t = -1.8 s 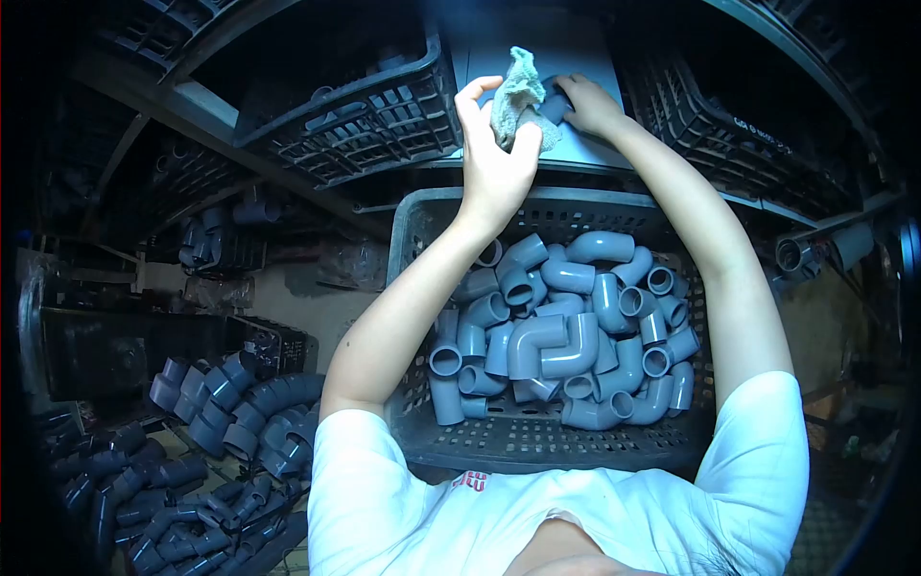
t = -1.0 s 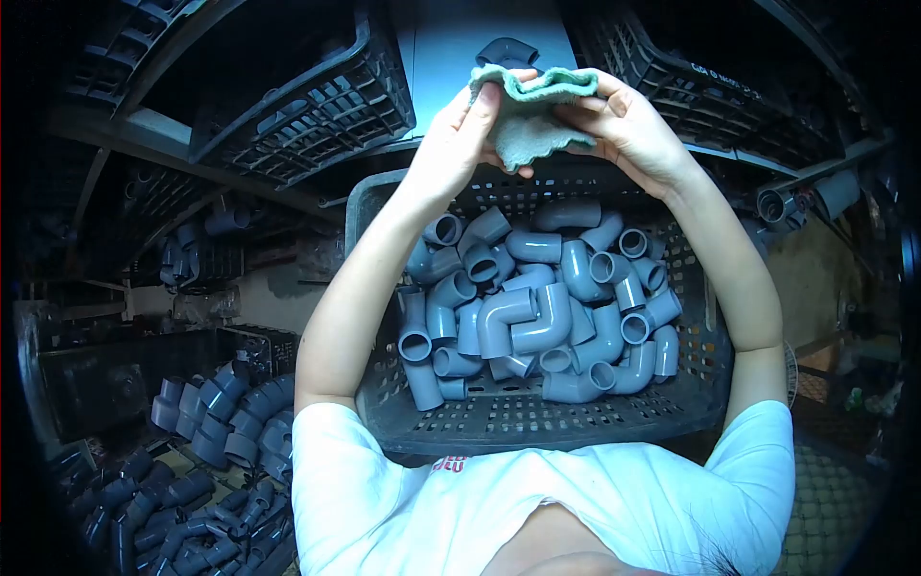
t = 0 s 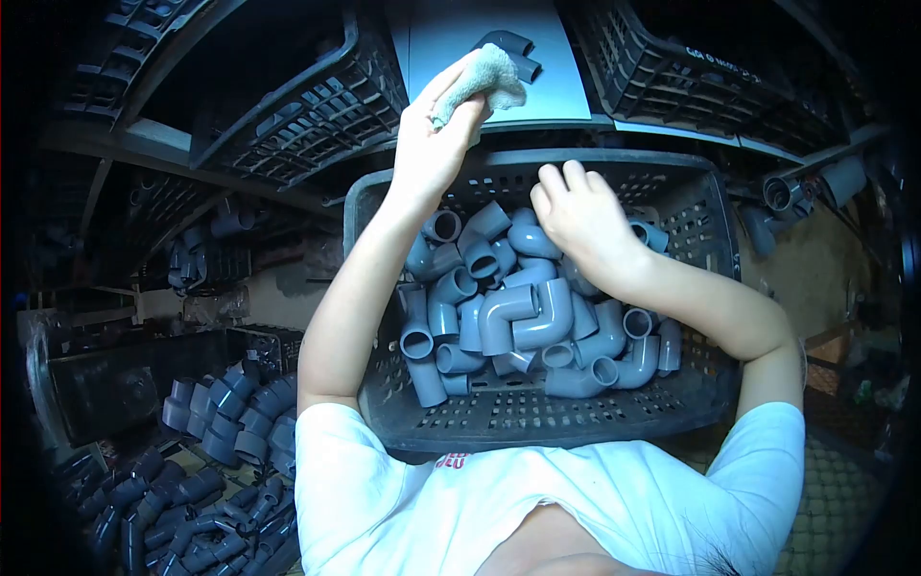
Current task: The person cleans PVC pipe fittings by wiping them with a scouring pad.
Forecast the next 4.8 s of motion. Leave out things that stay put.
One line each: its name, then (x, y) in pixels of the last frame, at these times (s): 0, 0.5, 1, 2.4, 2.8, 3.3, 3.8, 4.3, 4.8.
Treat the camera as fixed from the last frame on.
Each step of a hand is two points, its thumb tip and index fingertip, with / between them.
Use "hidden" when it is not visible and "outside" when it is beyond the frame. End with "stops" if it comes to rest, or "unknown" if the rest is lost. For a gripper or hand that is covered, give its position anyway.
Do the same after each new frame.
green scouring pad: (482, 82) (546, 84) (546, 96) (544, 112) (565, 117) (571, 128) (569, 121) (587, 136) (593, 145)
gray PVC elbow fitting: (532, 233) (576, 108) (578, 101) (587, 100) (586, 89) (562, 94) (570, 92) (563, 92) (557, 98)
left hand: (481, 99)/(480, 60) (517, 123)/(561, 77) (511, 126)/(545, 75) (518, 132)/(550, 88) (530, 142)/(567, 102) (563, 166)/(608, 141) (537, 135)/(574, 102) (545, 152)/(583, 119) (551, 151)/(594, 127)
right hand: (564, 220)/(553, 192) (583, 62)/(548, 85) (566, 116)/(543, 81) (564, 134)/(556, 81) (638, 56)/(550, 75) (639, 63)/(545, 78) (640, 66)/(565, 69) (615, 69)/(547, 83) (606, 74)/(560, 90)

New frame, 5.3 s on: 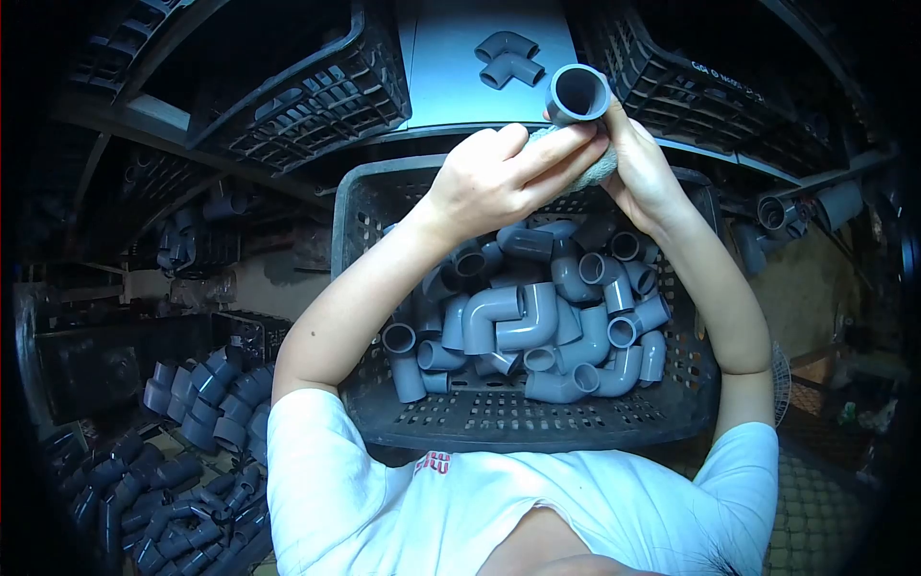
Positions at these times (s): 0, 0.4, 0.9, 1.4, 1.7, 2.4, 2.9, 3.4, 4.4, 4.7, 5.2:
green scouring pad: (587, 161) (576, 146) (585, 126) (575, 132) (544, 104) (571, 117) (519, 103) (505, 82) (591, 163) (576, 144) (612, 180)
gray PVC elbow fitting: (578, 104) (592, 114) (605, 116) (600, 125) (584, 135) (588, 118) (580, 100) (571, 116) (610, 126) (611, 134) (603, 128)
left hand: (548, 161)/(600, 140) (528, 148)/(583, 128) (535, 129)/(589, 105) (534, 134)/(580, 107) (521, 120)/(571, 94) (530, 143)/(573, 96) (514, 114)/(534, 73) (500, 94)/(495, 52) (558, 181)/(605, 137) (558, 163)/(580, 113) (577, 192)/(631, 170)
right hand: (608, 80)/(555, 102) (622, 84)/(566, 102) (617, 103)/(577, 110) (611, 103)/(564, 117) (596, 104)/(569, 125) (569, 144)/(595, 72) (586, 125)/(581, 62) (595, 116)/(557, 105) (633, 71)/(567, 111) (623, 72)/(572, 114) (607, 86)/(581, 129)

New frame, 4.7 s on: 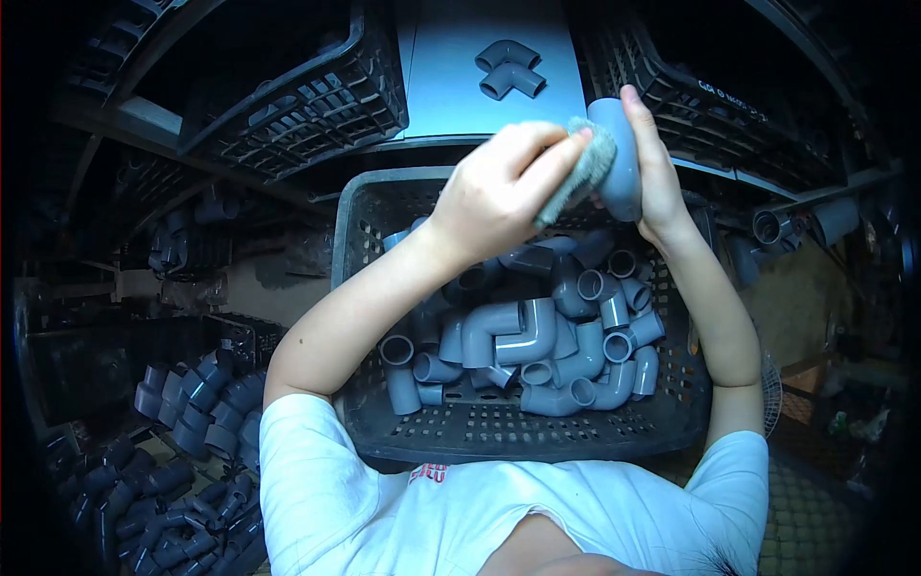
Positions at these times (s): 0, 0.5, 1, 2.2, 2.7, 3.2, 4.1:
green scouring pad: (581, 167) (616, 204) (607, 190) (585, 175) (600, 202) (539, 122) (484, 87)
gray PVC elbow fitting: (616, 156) (610, 150) (616, 153) (605, 136) (586, 143) (584, 171) (538, 75)
left hand: (562, 185)/(589, 136) (580, 214)/(637, 196) (584, 199)/(621, 160) (558, 176)/(599, 140) (573, 204)/(619, 179) (521, 131)/(539, 94) (474, 106)/(476, 58)
right hand: (632, 93)/(577, 132) (614, 105)/(586, 149) (621, 102)/(574, 133) (640, 89)/(580, 109) (640, 93)/(568, 104) (612, 103)/(556, 138) (547, 58)/(541, 59)

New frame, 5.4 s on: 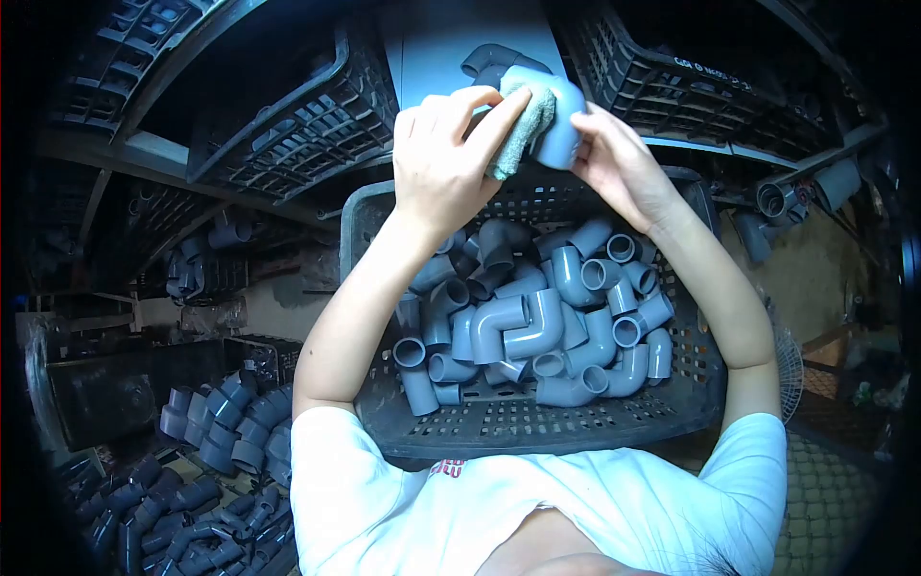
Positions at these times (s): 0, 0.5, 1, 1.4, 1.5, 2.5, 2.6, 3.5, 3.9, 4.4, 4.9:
green scouring pad: (525, 125) (514, 119) (543, 147) (540, 141) (542, 148) (533, 124) (534, 123) (488, 70) (515, 130) (574, 186) (540, 144)
gray PVC elbow fitting: (555, 109) (554, 112) (563, 121) (564, 127) (562, 132) (557, 133) (566, 129) (572, 109) (560, 113) stops
left hand: (493, 145)/(524, 94) (499, 134)/(512, 82) (520, 168)/(548, 128) (512, 164)/(542, 121) (515, 163)/(546, 120) (497, 146)/(543, 109) (497, 149)/(540, 111) (487, 66)/(502, 67) (504, 151)/(508, 106) (551, 190)/(577, 161) (521, 162)/(547, 120)
right hand: (578, 115)/(552, 106) (549, 162)/(542, 97) (576, 143)/(566, 86) (585, 135)/(559, 104) (587, 134)/(557, 109) (575, 129)/(545, 136) (579, 120)/(550, 138) (584, 103)/(570, 105) (579, 108)/(550, 110) (590, 96)/(545, 109) (582, 101)/(546, 108)

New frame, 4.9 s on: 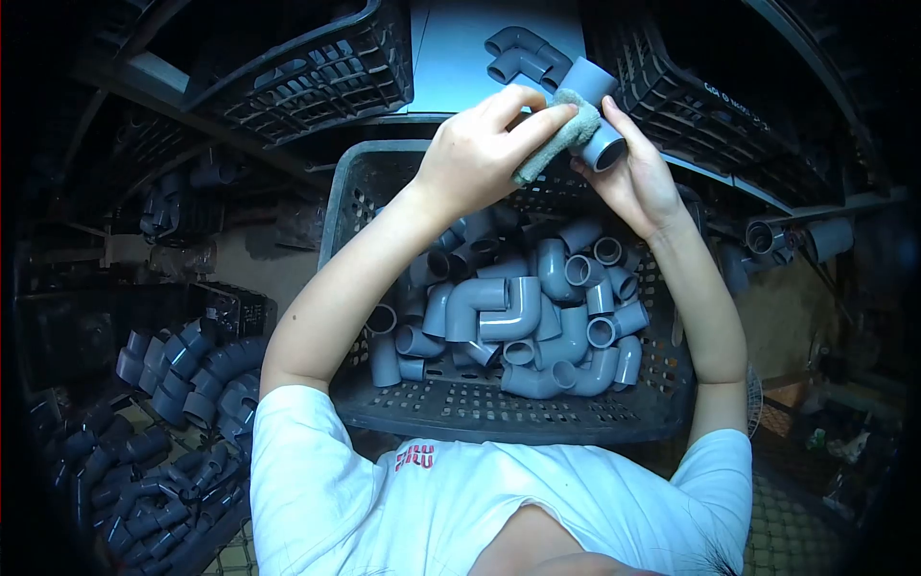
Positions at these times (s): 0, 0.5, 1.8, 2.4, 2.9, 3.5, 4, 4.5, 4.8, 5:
green scouring pad: (564, 132) (582, 141) (549, 133) (542, 116) (562, 126) (507, 100) (523, 94) (519, 118) (516, 110) (538, 116)
gray PVC elbow fitting: (591, 112) (590, 80) (559, 109) (565, 105) (576, 112) (533, 115) (541, 102) (533, 103) (526, 104) (543, 94)
left hand: (540, 146)/(577, 111) (549, 148)/(588, 107) (534, 140)/(570, 94) (525, 135)/(550, 72) (532, 139)/(567, 85) (496, 79)/(528, 95) (525, 91)/(544, 95) (534, 123)/(519, 116) (529, 118)/(511, 116) (545, 128)/(525, 120)
right hand: (612, 102)/(573, 100) (617, 100)/(603, 91) (571, 148)/(577, 101) (604, 109)/(591, 106) (619, 121)/(594, 88) (595, 118)/(582, 91) (595, 112)/(554, 105) (571, 124)/(586, 86) (555, 141)/(583, 98) (559, 139)/(583, 93)

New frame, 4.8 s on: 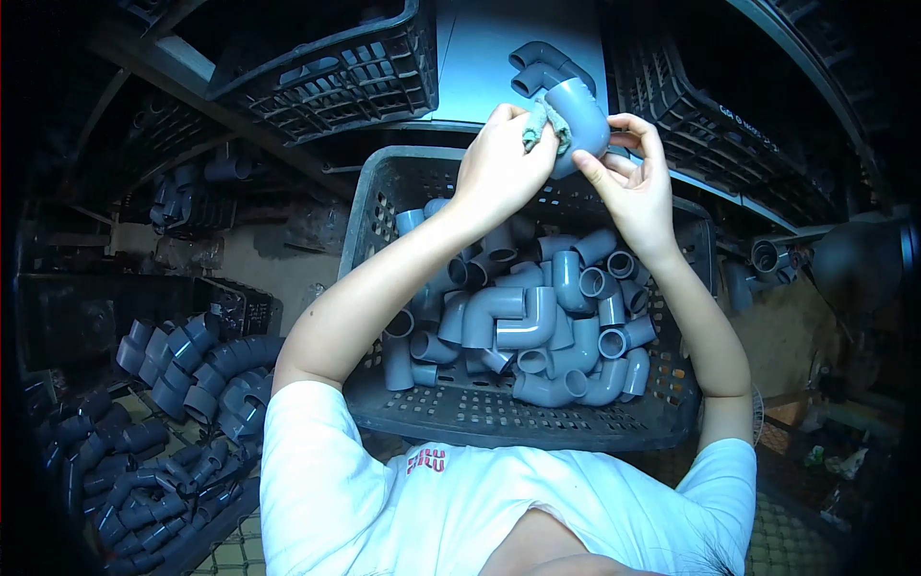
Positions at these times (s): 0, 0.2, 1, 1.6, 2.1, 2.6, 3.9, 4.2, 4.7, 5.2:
green scouring pad: (544, 124) (565, 131) (486, 54) (475, 71) (483, 76) (480, 77) (467, 75) (502, 81) (535, 89) (545, 112)
gray PVC elbow fitting: (581, 122) (593, 114) (621, 106) (538, 113) (526, 93) (528, 65) hidden hidden hidden hidden
gray PVC elbow fitting: (557, 245) (557, 245) (557, 245) (557, 245) (557, 245) (557, 245) (557, 245) (557, 245) (554, 246) (579, 218)
left hand: (557, 133)/(538, 130) (572, 144)/(552, 135) (496, 52)/(499, 71) (478, 64)/(483, 76) (488, 67)/(492, 79) (481, 64)/(489, 79) (461, 66)/(446, 62) (508, 76)/(500, 72) (547, 93)/(536, 81) (552, 118)/(545, 88)
right hand: (581, 157)/(608, 117) (584, 154)/(608, 112) (639, 123)/(642, 101) (540, 105)/(548, 108) (525, 89)/(538, 86) (549, 111)/(554, 126) (537, 170)/(548, 171) (616, 263)/(587, 237) (569, 251)/(574, 235) (600, 240)/(596, 203)

